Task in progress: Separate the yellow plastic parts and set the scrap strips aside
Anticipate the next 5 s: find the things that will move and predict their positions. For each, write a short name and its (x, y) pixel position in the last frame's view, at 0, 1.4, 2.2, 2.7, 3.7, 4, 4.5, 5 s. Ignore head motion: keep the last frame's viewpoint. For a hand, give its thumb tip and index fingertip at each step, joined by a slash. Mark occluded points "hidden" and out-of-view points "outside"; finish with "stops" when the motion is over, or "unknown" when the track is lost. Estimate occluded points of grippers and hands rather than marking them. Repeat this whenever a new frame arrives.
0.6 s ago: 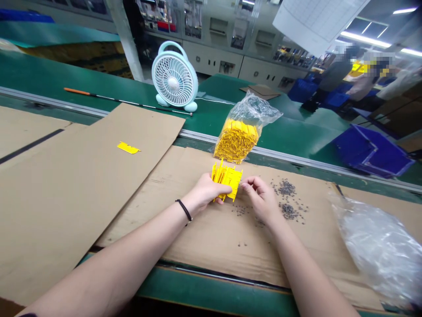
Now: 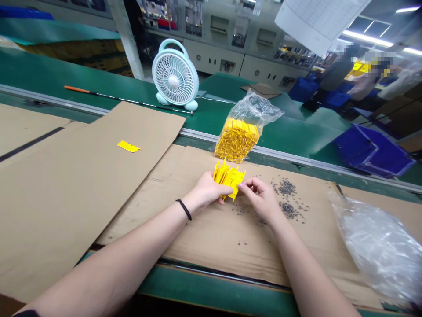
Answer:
bunch of yellow plastic parts: (228, 180) (227, 178) (228, 180) (230, 177) (229, 175) (228, 174) (130, 137) (225, 173)
left hand: (233, 191)/(234, 184) (237, 194)/(234, 187) (237, 196)/(235, 187) (241, 195)/(239, 186) (243, 190)/(237, 183) (241, 189)/(235, 181) (149, 138)/(136, 134) (237, 186)/(234, 179)
right hand: (239, 185)/(241, 190) (244, 188)/(243, 186) (241, 190)/(238, 188) (242, 189)/(241, 184) (244, 184)/(240, 179) (253, 177)/(248, 179) (249, 177)/(245, 180) (249, 179)/(246, 181)

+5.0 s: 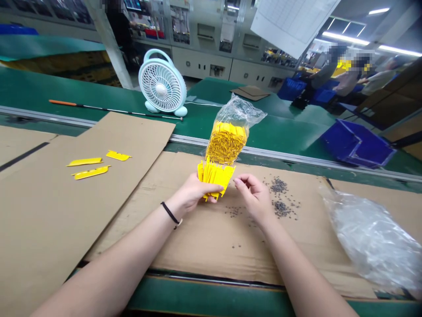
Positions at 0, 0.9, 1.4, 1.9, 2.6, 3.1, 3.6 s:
bunch of yellow plastic parts: (214, 177) (218, 180) (217, 177) (104, 150) (217, 177) stops
left hand: (226, 190)/(224, 182) (229, 193)/(226, 186) (229, 190)/(226, 182) (132, 146)/(131, 142) (232, 187)/(227, 179) stops
right hand: (237, 181)/(235, 184) (235, 183)/(235, 191) (236, 181)/(234, 186) (226, 207)/(225, 212) (232, 184)/(231, 185) (232, 185)/(233, 190) (231, 187)/(229, 190)

